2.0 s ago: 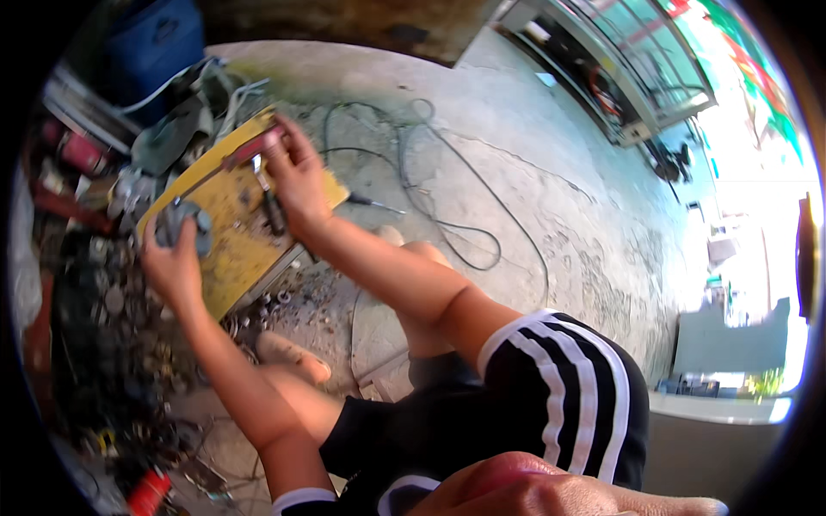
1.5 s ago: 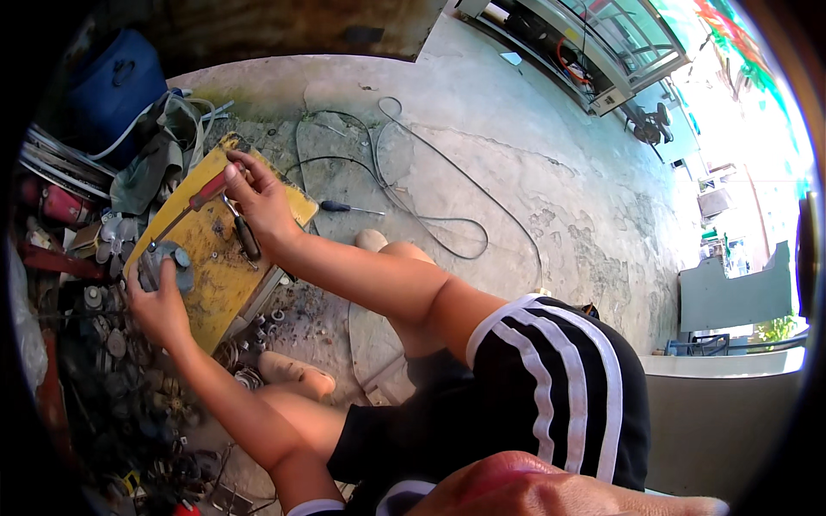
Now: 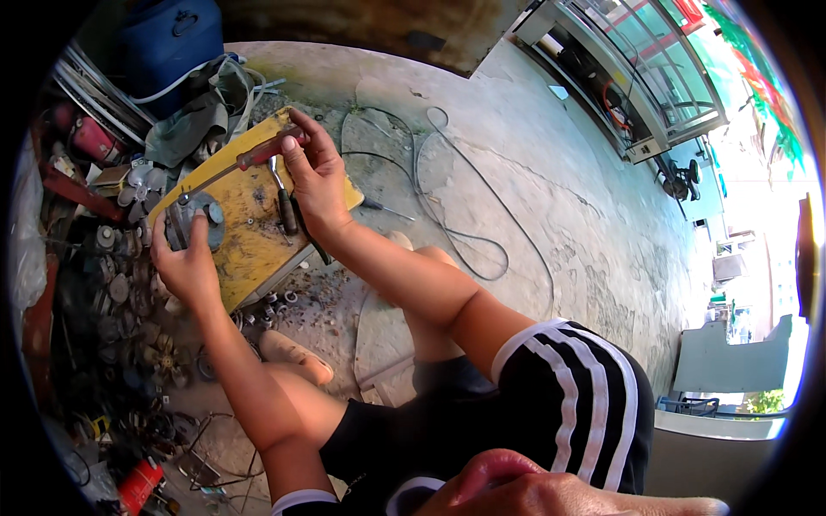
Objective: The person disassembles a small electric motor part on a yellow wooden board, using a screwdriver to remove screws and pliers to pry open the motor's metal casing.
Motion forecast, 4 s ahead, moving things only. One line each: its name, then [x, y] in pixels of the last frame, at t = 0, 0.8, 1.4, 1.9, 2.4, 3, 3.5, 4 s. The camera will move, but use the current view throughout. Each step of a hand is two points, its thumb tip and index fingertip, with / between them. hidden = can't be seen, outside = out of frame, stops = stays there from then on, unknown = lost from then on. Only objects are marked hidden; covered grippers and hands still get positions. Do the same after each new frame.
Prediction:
red-handled socket screwdriver: [248, 159] [250, 159] [254, 150] [260, 152] [257, 148] [265, 147] [262, 144] [258, 145]
left hand: [194, 213]/[162, 212] [201, 212]/[166, 212] [202, 211]/[165, 212] stops
right hand: [285, 143]/[287, 113] [293, 136]/[295, 112] [295, 132]/[301, 107] [303, 129]/[306, 108] [305, 126]/[307, 103] [310, 120]/[310, 108] [310, 119]/[312, 101] [305, 120]/[305, 99]

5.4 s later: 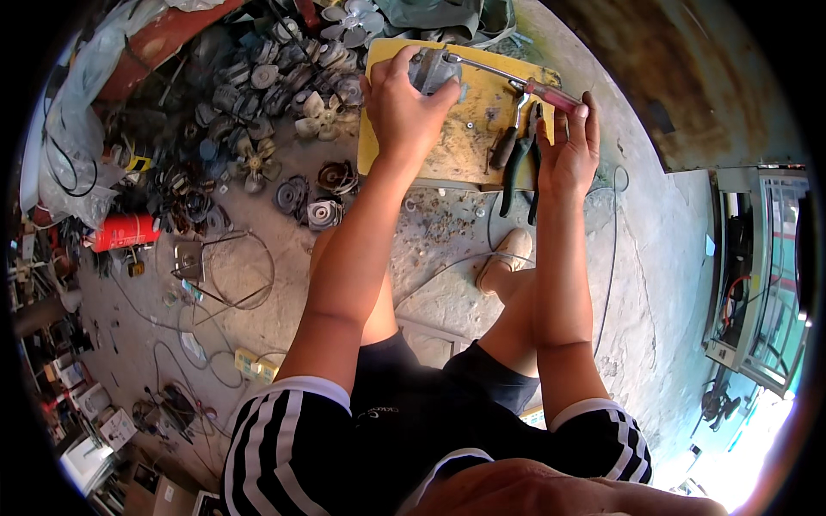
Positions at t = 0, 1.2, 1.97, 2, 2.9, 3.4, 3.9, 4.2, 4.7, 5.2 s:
small gray electric motor: [435, 74] [427, 68] [443, 75] [444, 76] [446, 76] [445, 77] [445, 77] [450, 79] [461, 81] [460, 79]
red-handled socket screwdriver: [528, 85] [520, 91] [526, 117] [526, 117] [518, 119] [523, 113] [545, 127] [530, 146] [535, 144] hidden
left hand: [456, 83]/[417, 51] [449, 81]/[412, 47] [459, 90]/[432, 49] [460, 89]/[433, 49] [466, 91]/[439, 51] [464, 94]/[439, 52] [462, 93]/[432, 54] [463, 97]/[441, 57] [470, 99]/[455, 55] [470, 100]/[454, 52]
right hand: [586, 108]/[584, 95] [569, 104]/[549, 99] [538, 123]/[525, 129] [538, 122]/[525, 125] [520, 128]/[525, 126] [527, 124]/[535, 119] [544, 132]/[549, 138] [522, 137]/[542, 145] [528, 122]/[547, 114] [501, 100]/[489, 72]

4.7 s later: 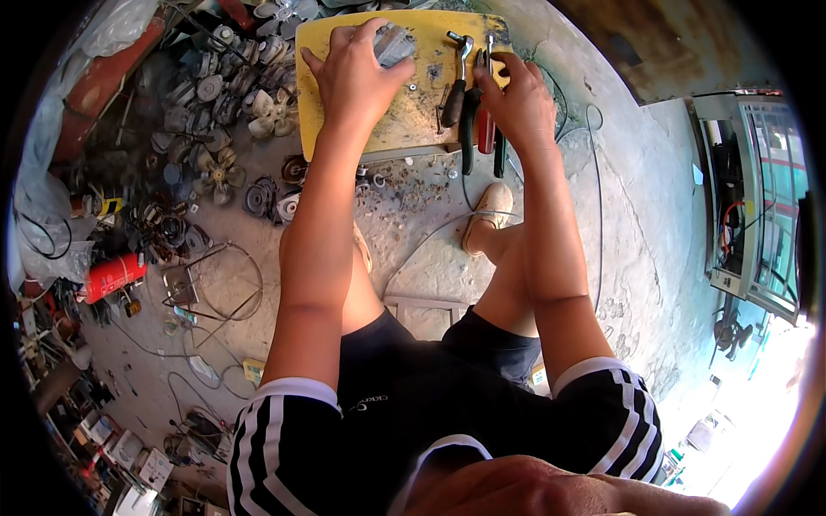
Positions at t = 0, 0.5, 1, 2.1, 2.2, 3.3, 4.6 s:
small gray electric motor: [391, 45] [390, 43] [391, 43] [391, 43] [392, 43] [378, 59] [379, 58]
left hand: [406, 61]/[381, 21] [406, 62]/[380, 18] [407, 62]/[379, 17] [411, 63]/[382, 18] [411, 62]/[382, 18] [338, 1]/[337, 7] [400, 90]/[344, 59]
right hand: [474, 72]/[494, 60] [438, 55]/[419, 29] [440, 56]/[420, 29] [445, 63]/[424, 31] [445, 64]/[427, 32] [427, 61]/[419, 34] [503, 44]/[500, 32]

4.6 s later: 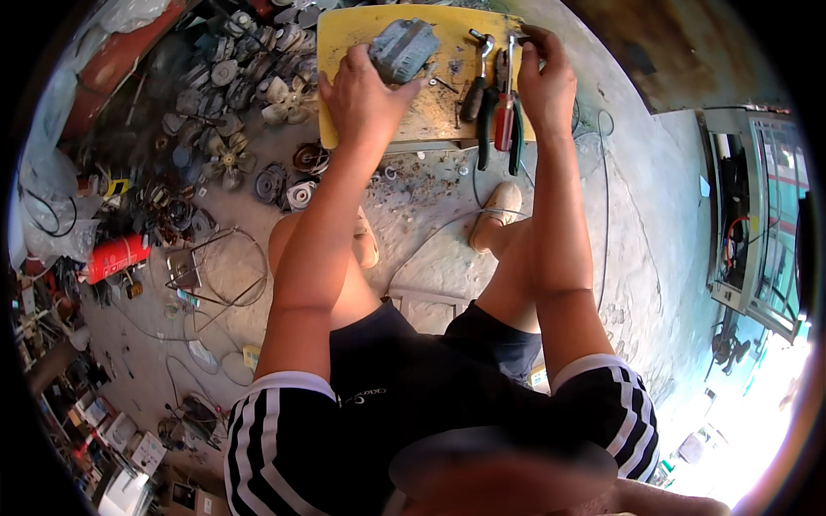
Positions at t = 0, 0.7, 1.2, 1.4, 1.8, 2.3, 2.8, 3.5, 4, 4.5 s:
small gray electric motor: [403, 50] [401, 36] [401, 21] [389, 25] [389, 27] [400, 30] stops
red-handled socket screwdriver: [506, 98] [509, 75] [502, 41] [487, 56] [488, 52] [494, 62] [486, 62] [493, 53] stops
left hand: [421, 83]/[367, 48] [415, 60]/[367, 26] [418, 32]/[377, 3] [412, 36]/[374, 4] [409, 40]/[375, 3] [417, 51]/[390, 4] [421, 46]/[388, 3] [419, 43]/[382, 4] stops
right hand: [526, 45]/[523, 33] [500, 77]/[517, 76] [508, 55]/[500, 43] [494, 66]/[491, 57] [493, 64]/[492, 52] [519, 60]/[491, 63] [498, 60]/[492, 74] [514, 54]/[503, 68] stops

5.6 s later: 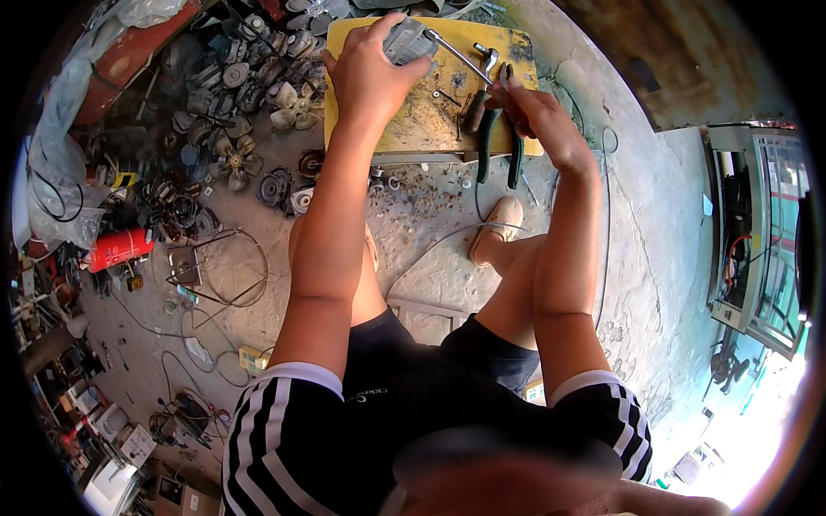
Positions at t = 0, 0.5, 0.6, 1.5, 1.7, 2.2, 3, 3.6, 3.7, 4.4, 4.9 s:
right hand: [496, 91]/[494, 95] [500, 91]/[506, 86] [504, 89]/[510, 82] [504, 93]/[516, 79] [501, 87]/[507, 80] stops

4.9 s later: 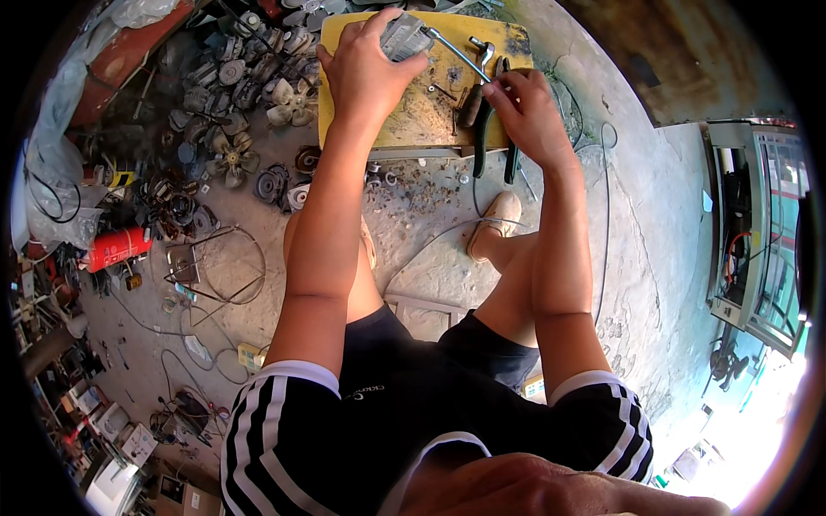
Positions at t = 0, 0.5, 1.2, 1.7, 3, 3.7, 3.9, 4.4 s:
small gray electric motor: [404, 37] [400, 37] [376, 42] [367, 52] hidden [399, 45] [395, 44] [403, 38]
red-handled socket screwdriver: [487, 80] [485, 76] [514, 98] [509, 86] stops
left hand: [422, 56]/[397, 13] [419, 55]/[394, 14] [391, 44]/[356, 13] [376, 31]/[351, 5] [403, 47]/[374, 10] [416, 62]/[386, 21] [413, 62]/[382, 23] [418, 50]/[398, 11]
right hand: [484, 95]/[500, 75] [483, 90]/[497, 68] [514, 77]/[513, 85] [511, 65]/[531, 57] [519, 254]/[525, 250] [423, 255]/[420, 244] [449, 117]/[448, 109] [440, 56]/[431, 27]

